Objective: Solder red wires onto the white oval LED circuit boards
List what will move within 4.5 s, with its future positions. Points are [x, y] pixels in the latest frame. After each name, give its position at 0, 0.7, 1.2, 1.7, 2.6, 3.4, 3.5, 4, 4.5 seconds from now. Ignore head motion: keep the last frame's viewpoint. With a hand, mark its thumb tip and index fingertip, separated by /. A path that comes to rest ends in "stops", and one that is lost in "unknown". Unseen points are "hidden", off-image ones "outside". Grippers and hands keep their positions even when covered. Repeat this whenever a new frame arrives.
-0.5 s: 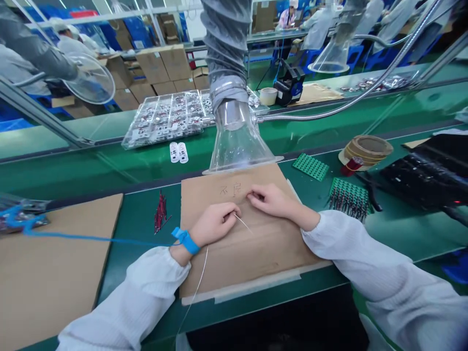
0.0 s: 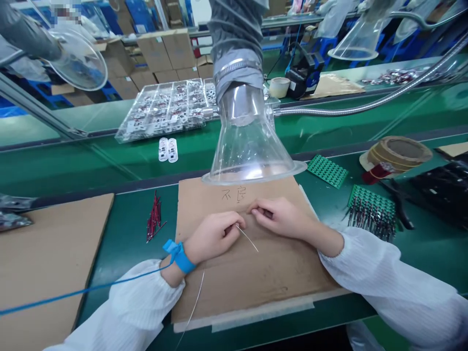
thin silver solder wire: [245, 235] [244, 230] [241, 219] [237, 216] [227, 200] stops
left hand: [234, 226]/[243, 231] [235, 218]/[245, 209] [232, 211]/[237, 211] [230, 208]/[235, 208] [228, 197]/[220, 206] [232, 202]/[224, 209] [232, 202]/[225, 208] [227, 196]/[222, 204] [229, 199]/[223, 207]

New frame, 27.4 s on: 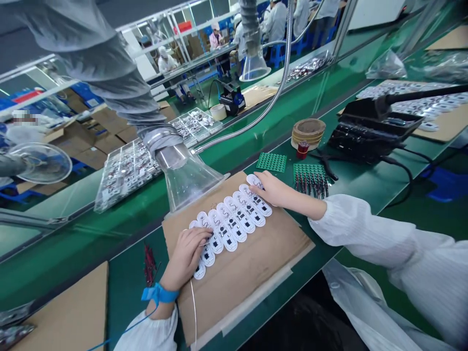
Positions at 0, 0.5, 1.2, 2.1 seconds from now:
thin silver solder wire: [194, 302] [201, 276] [194, 275] [212, 263]
white oval LED circuit board: [194, 258] [190, 252] [181, 250] [174, 248]
white oval LED circuit board: [203, 244] [200, 242] [192, 242] [184, 241]
white oval LED circuit board: [211, 232] [205, 233] [205, 233] [194, 235]
white oval LED circuit board: [222, 230] [222, 230] [222, 230] [205, 233]
white oval LED circuit board: [241, 214] [241, 214] [241, 214] [226, 221]
white oval LED circuit board: [250, 209] [250, 209] [250, 209] [235, 214]
white oval LED circuit board: [257, 201] [254, 201] [249, 204] [240, 206]
white oval LED circuit board: [260, 188] [257, 195] [248, 195] [240, 199]
left hand: [202, 241]/[212, 237] [190, 272]/[203, 255] [186, 273]/[198, 255] [205, 260]/[216, 244]
right hand: [250, 185]/[251, 184] [253, 199]/[250, 188] [253, 201]/[248, 195] [244, 234]/[233, 222]

